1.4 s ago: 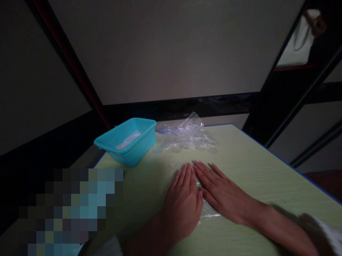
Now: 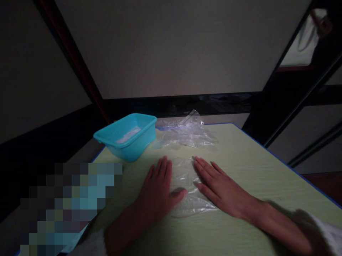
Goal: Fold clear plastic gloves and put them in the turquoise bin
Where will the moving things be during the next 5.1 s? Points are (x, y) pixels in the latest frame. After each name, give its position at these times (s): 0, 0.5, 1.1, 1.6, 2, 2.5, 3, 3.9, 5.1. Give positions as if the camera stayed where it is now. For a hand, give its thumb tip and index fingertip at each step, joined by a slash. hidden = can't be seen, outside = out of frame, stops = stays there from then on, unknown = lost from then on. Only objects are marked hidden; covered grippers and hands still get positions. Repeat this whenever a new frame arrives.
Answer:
clear plastic glove: (189, 188) (192, 185) (190, 187) (190, 187) (190, 185) (189, 182) (189, 183) (186, 180) (186, 166)
left hand: (182, 188)/(171, 163) (186, 195)/(197, 189) (175, 183)/(179, 179) (174, 182)/(177, 179) (178, 190)/(180, 179) (179, 178)/(181, 185) (177, 177)/(180, 183) (167, 169)/(169, 170) (168, 172)/(163, 155)
right hand: (197, 184)/(192, 163) (204, 192)/(204, 197) (225, 208)/(221, 215) (227, 205)/(225, 219) (220, 198)/(217, 205) (217, 196)/(213, 194) (211, 195)/(198, 188) (210, 190)/(201, 190) (201, 162)/(203, 153)

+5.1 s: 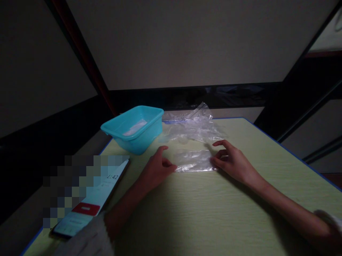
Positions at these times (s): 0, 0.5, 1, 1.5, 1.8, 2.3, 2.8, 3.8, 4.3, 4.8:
clear plastic glove: (194, 161) (195, 161) (196, 162) (196, 162) (196, 162) (196, 163) (196, 163) (192, 163) (201, 166) (198, 166)
left hand: (175, 166)/(170, 149) (175, 166)/(169, 147) (175, 166)/(170, 147) (175, 166)/(170, 147) (175, 166)/(170, 147) (175, 167)/(171, 147) (176, 168)/(171, 147) (174, 165)/(169, 146) (206, 177)/(202, 157) (214, 181)/(196, 156)
right hand: (211, 158)/(212, 148) (214, 158)/(213, 149) (208, 150)/(209, 153) (209, 151)/(211, 153) (209, 150)/(211, 153) (211, 153)/(212, 155) (213, 153)/(210, 152) (194, 180)/(192, 156) (198, 181)/(192, 156) (199, 180)/(193, 156)

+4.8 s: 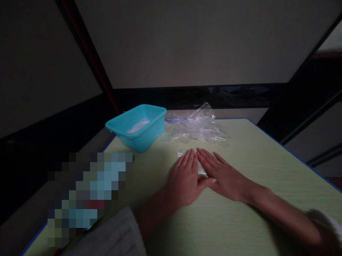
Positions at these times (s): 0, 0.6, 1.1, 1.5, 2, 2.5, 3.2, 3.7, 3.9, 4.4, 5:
left hand: (215, 180)/(198, 155) (204, 176)/(188, 154) (202, 174)/(187, 153) (196, 168)/(189, 149) (181, 161)/(186, 152) (175, 162)/(185, 151) (182, 174)/(192, 166) (189, 181)/(191, 178) (188, 177)/(191, 178) (190, 179)/(192, 180) (184, 169)/(187, 171)
right hand: (200, 179)/(194, 155) (198, 179)/(194, 155) (203, 181)/(199, 155) (216, 165)/(205, 150) (220, 158)/(210, 150) (213, 181)/(206, 180) (210, 181)/(212, 188) (211, 179)/(209, 185) (210, 186)/(206, 180) (208, 180)/(197, 173) (208, 171)/(203, 175)

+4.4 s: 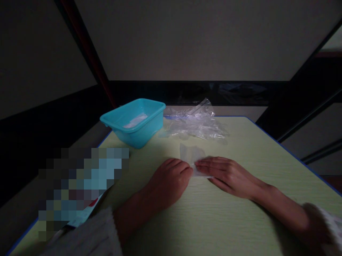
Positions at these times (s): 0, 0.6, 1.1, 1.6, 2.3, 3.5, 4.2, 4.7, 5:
left hand: (188, 176)/(190, 177) (182, 165)/(185, 168) (183, 159)/(183, 158) (181, 157)/(178, 143) (182, 156)/(176, 141) (201, 171)/(191, 151) (193, 165)/(188, 146) (193, 170)/(187, 150) (192, 173)/(186, 147)
right hand: (207, 177)/(195, 170) (207, 169)/(201, 172) (201, 153)/(203, 155) (203, 153)/(202, 142) (188, 178)/(186, 152) (194, 173)/(188, 154) (200, 174)/(196, 149) (199, 177)/(195, 152) (200, 177)/(196, 152)

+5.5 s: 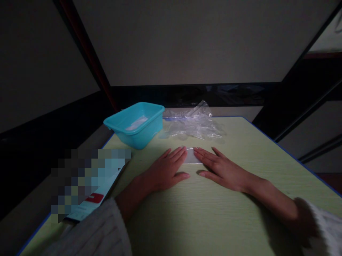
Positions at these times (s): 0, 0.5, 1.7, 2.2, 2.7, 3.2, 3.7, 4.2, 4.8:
clear plastic glove: (192, 156) (192, 156) (196, 159) (196, 161) (197, 161) stops
left hand: (188, 176)/(188, 154) (186, 174)/(186, 153) (188, 156)/(188, 163) (190, 158)/(189, 164) (194, 159)/(189, 165) (191, 156)/(188, 153) (193, 163)/(193, 150) (193, 165)/(190, 144) (193, 163)/(184, 138)
right hand: (198, 174)/(191, 154) (200, 164)/(196, 163) (202, 155)/(206, 142) (199, 162)/(198, 161) (200, 163)/(194, 149) (200, 161)/(196, 142) stops

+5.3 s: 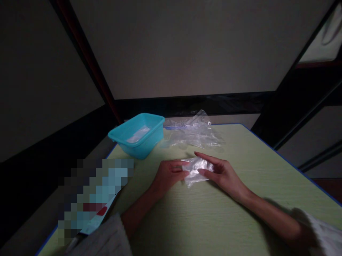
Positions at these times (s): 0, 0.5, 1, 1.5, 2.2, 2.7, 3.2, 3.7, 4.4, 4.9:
clear plastic glove: (196, 171) (196, 170) (196, 169) (198, 168) (197, 171) (202, 166) (207, 161) (192, 124) (184, 140) (181, 142)
turquoise plastic bin: (138, 136) (138, 136) (138, 136) (138, 136) (138, 136) (142, 133) (166, 135) (185, 143) (194, 146) (193, 144)
left hand: (192, 173)/(190, 164) (190, 174)/(190, 162) (189, 175)/(189, 160) (187, 169)/(186, 157) (140, 144)/(141, 133) (137, 144)/(143, 143) (154, 153)/(162, 154) (166, 164)/(176, 165) (175, 167)/(184, 170) (175, 168)/(184, 170)
right hand: (198, 170)/(194, 153) (197, 174)/(192, 160) (199, 174)/(193, 158) (199, 171)/(193, 158) (198, 171)/(194, 161) unknown

